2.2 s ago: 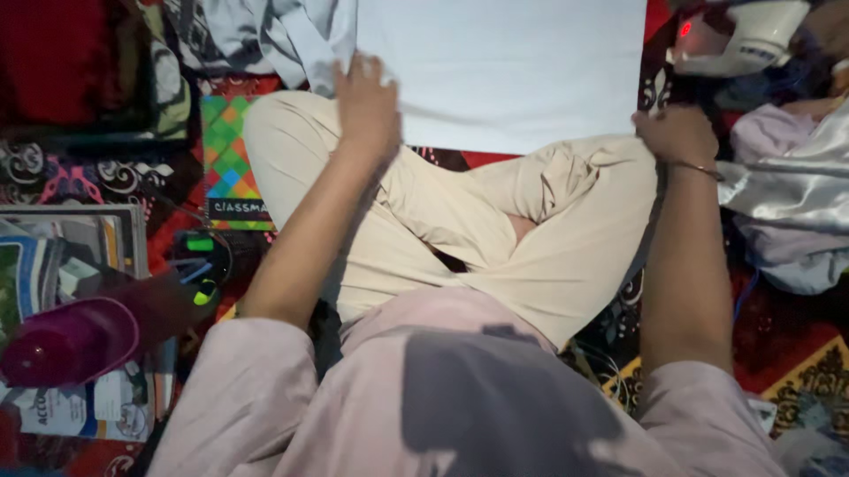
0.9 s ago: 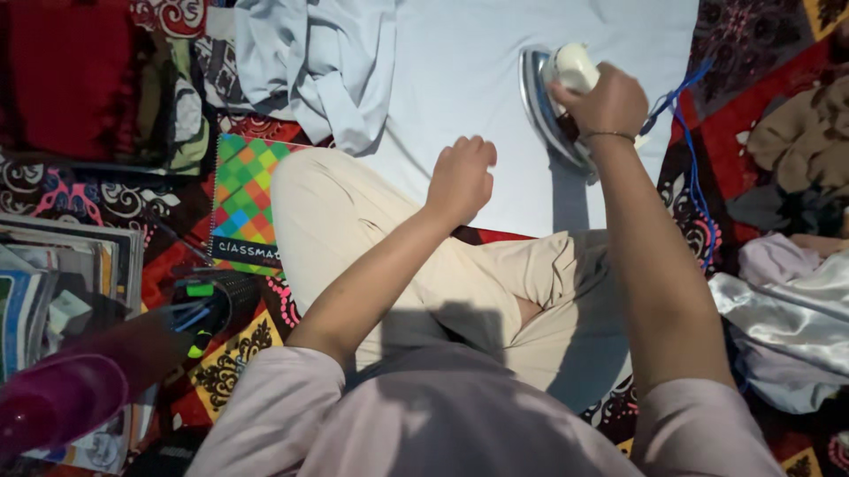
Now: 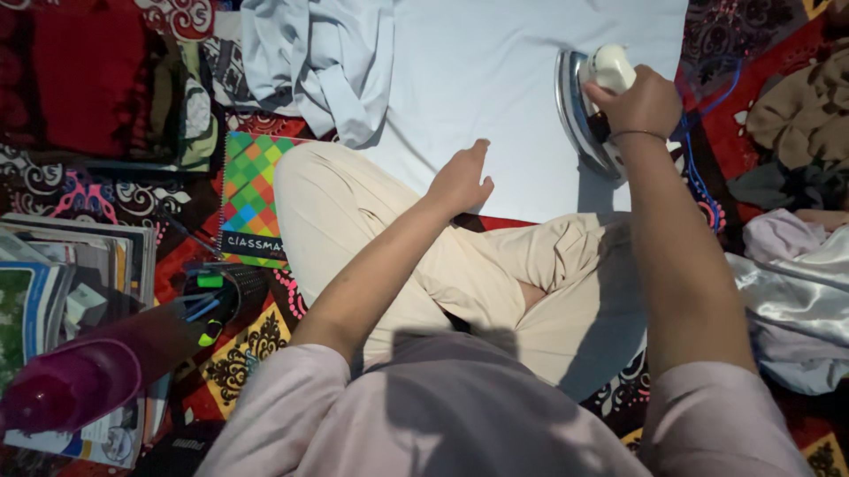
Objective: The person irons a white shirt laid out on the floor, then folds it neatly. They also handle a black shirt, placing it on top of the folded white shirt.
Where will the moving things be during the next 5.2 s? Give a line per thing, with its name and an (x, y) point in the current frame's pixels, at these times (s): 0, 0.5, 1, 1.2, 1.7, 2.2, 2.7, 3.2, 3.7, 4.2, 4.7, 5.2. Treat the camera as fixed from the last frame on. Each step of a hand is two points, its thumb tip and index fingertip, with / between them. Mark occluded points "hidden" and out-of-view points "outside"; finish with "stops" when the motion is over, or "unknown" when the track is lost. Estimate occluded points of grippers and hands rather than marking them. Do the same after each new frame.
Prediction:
white electric iron with blue cord: (600, 109) (612, 180) (591, 145) (518, 180) (489, 107) (527, 184) (607, 112) (474, 144) (657, 137) (723, 161) (755, 141) (742, 115)
left hand: (488, 180)/(485, 142) (481, 200)/(493, 160) (489, 160)/(485, 134) (458, 117)/(447, 96) (465, 123)/(443, 88) (484, 139)/(464, 117) (486, 129)/(461, 108) (480, 117)/(450, 80) (554, 189)/(534, 143) (553, 201)/(536, 143) (544, 218)/(529, 139) (486, 168)/(495, 148)
right hand: (581, 89)/(628, 86) (605, 205)/(621, 170) (574, 127)/(614, 124) (496, 190)/(526, 163) (472, 100)/(512, 92) (519, 210)/(543, 180) (627, 70)/(630, 84) (475, 138)/(493, 135) (651, 121)/(684, 118) (719, 143)/(762, 138) (703, 157)/(726, 157) (617, 185)/(641, 178)

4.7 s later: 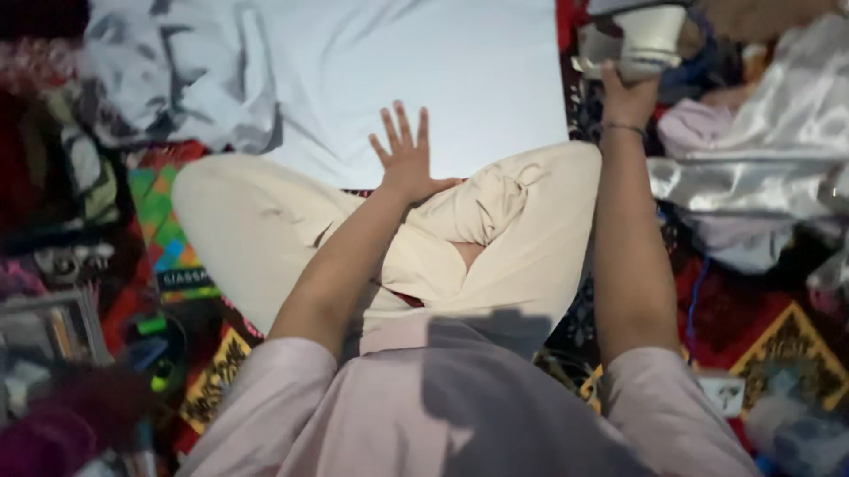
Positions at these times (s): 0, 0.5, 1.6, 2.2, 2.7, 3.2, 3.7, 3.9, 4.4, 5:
white electric iron with blue cord: (639, 37) (616, 15) (616, 15) (616, 15) (602, 15) (397, 136) (383, 56) (392, 109) (452, 70) (356, 141)
white shirt: (358, 66) (358, 56) (362, 136) (363, 123) (341, 139) (322, 99) stops
left hand: (461, 186)/(418, 111) (390, 154)/(393, 130) (382, 188)/(370, 150) (361, 196)/(351, 153) (382, 220)/(388, 182) (414, 250)/(426, 201) (354, 127)/(346, 111) (355, 137)/(341, 111) (373, 165)/(355, 115) (313, 113)/(306, 99)
right hand: (605, 67)/(628, 59) (534, 123)/(557, 107) (431, 188)/(435, 124) (466, 164)/(502, 159) (577, 37)/(608, 18) (396, 156)/(416, 116) (375, 49)/(415, 29) (397, 128)/(423, 95) (446, 78)/(492, 55) (380, 180)/(394, 138)

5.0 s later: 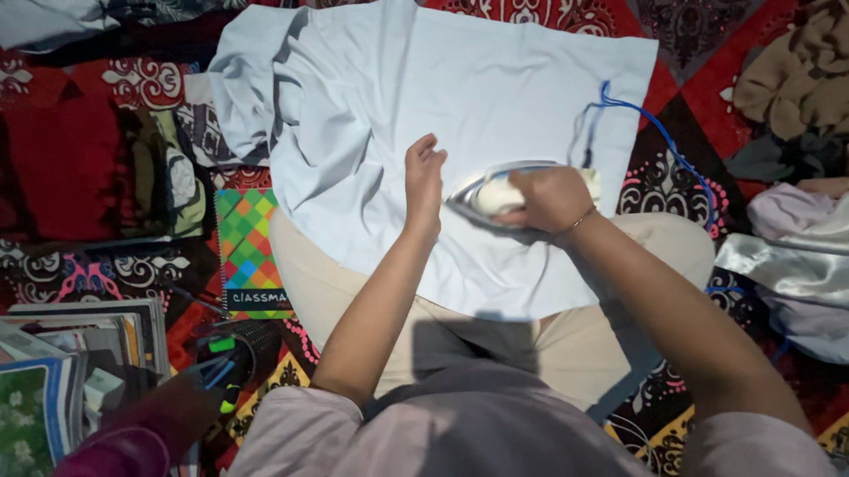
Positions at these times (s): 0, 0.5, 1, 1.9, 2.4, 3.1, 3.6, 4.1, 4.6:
white electric iron with blue cord: (520, 196) (494, 89) (528, 188) (669, 134) (790, 148) (750, 144) stops
white shirt: (444, 139) (444, 139) (444, 139) (444, 139) (444, 139) (458, 205) (434, 212) (480, 176) (461, 199)
left hand: (441, 152)/(430, 137) (440, 139)/(419, 132) (451, 150)/(424, 137) (480, 186)/(454, 152) (473, 197)/(450, 162) (478, 318)/(474, 297) (500, 280)/(494, 272) (380, 204)/(385, 185) (257, 215)/(268, 192)
right hand: (497, 223)/(515, 185) (467, 86)/(508, 64) (508, 197)/(535, 163) (655, 124)/(706, 115) (771, 155)/(821, 137) (657, 222)/(669, 229) (541, 247)/(515, 235) (688, 224)/(602, 204) (645, 222)/(611, 186)

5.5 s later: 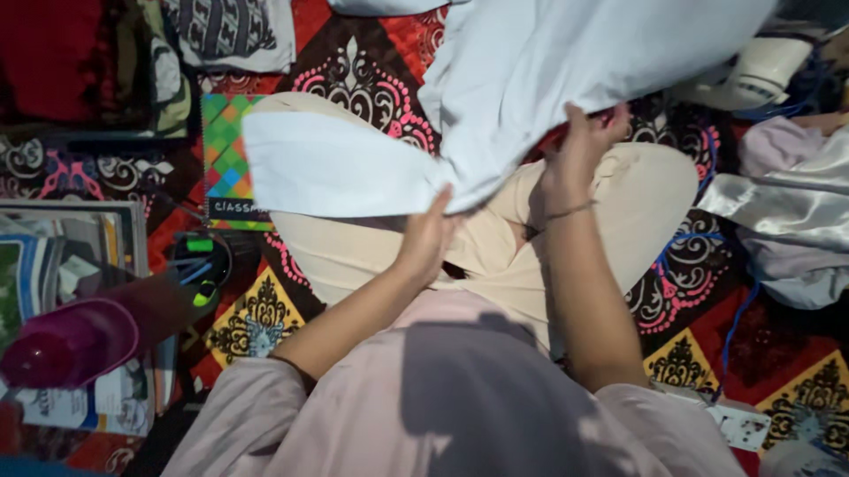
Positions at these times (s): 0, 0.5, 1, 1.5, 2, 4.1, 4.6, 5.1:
white shirt: (544, 73) (530, 54) (535, 25) (510, 33) (519, 57) (506, 31) (500, 20) (492, 17)
left hand: (449, 184)/(455, 173) (424, 46)/(428, 47) outside (433, 134)/(425, 79) (418, 156)/(423, 146) outside outside unknown
right hand: (580, 106)/(606, 102) (463, 175)/(462, 168) (433, 129)/(434, 128) (517, 137)/(512, 110) (596, 121)/(593, 127) (401, 109)/(407, 86) (390, 147)/(391, 121) (388, 145)/(375, 115)

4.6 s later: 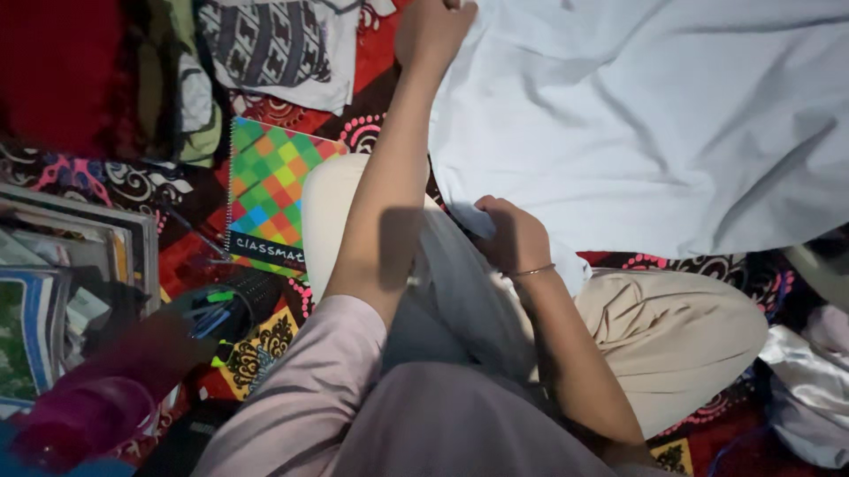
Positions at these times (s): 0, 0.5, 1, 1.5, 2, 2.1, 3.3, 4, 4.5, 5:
white electric iron with blue cord: (823, 258) (823, 258) (823, 258) (823, 258) outside outside (593, 231) (535, 202) (517, 189) (641, 172)
white shirt: (630, 126) (637, 145) (614, 188) (614, 235) (666, 115) stops
right hand: (474, 237)/(480, 209) (479, 246)/(470, 209) (684, 265)/(672, 254) (819, 304)/(843, 316) outside outside (574, 246)/(608, 212) (507, 215)/(546, 188) (489, 215)/(517, 178) (658, 139)/(660, 156)

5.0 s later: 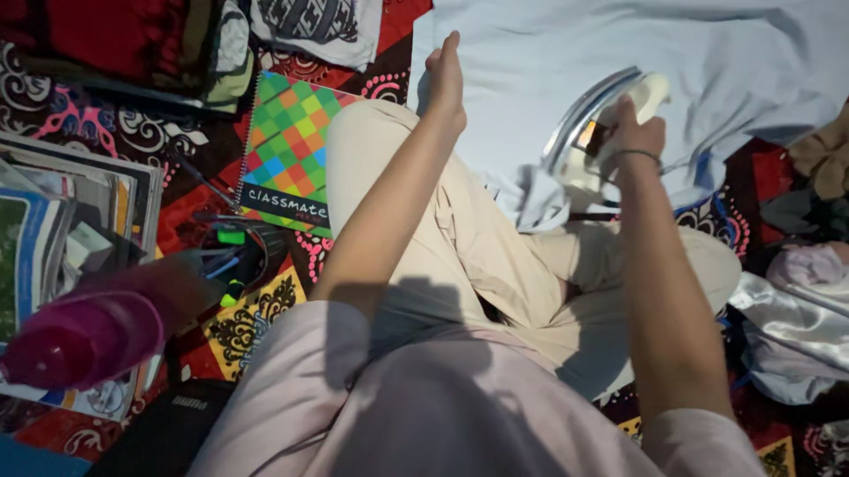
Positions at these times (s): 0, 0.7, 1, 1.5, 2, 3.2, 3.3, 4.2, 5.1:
white electric iron with blue cord: (604, 133) (461, 30) (484, 91) (576, 101) (553, 97) (617, 123) (639, 85) (584, 170) (672, 153)
left hand: (455, 40)/(450, 56) (431, 25)/(415, 12) (455, 25)/(437, 15) (487, 34)/(478, 44) (460, 23)/(453, 26) (530, 124)/(524, 76) (527, 121)/(521, 75) (503, 210)/(486, 206) (523, 214)/(524, 209)
right hand: (617, 97)/(619, 117) (450, 9)/(480, 15) (472, 63)/(504, 68) (580, 69)/(610, 79) (555, 63)/(580, 66) (620, 100)/(649, 105) (644, 59)/(676, 65) (598, 164)/(601, 165) (659, 167)/(670, 169)

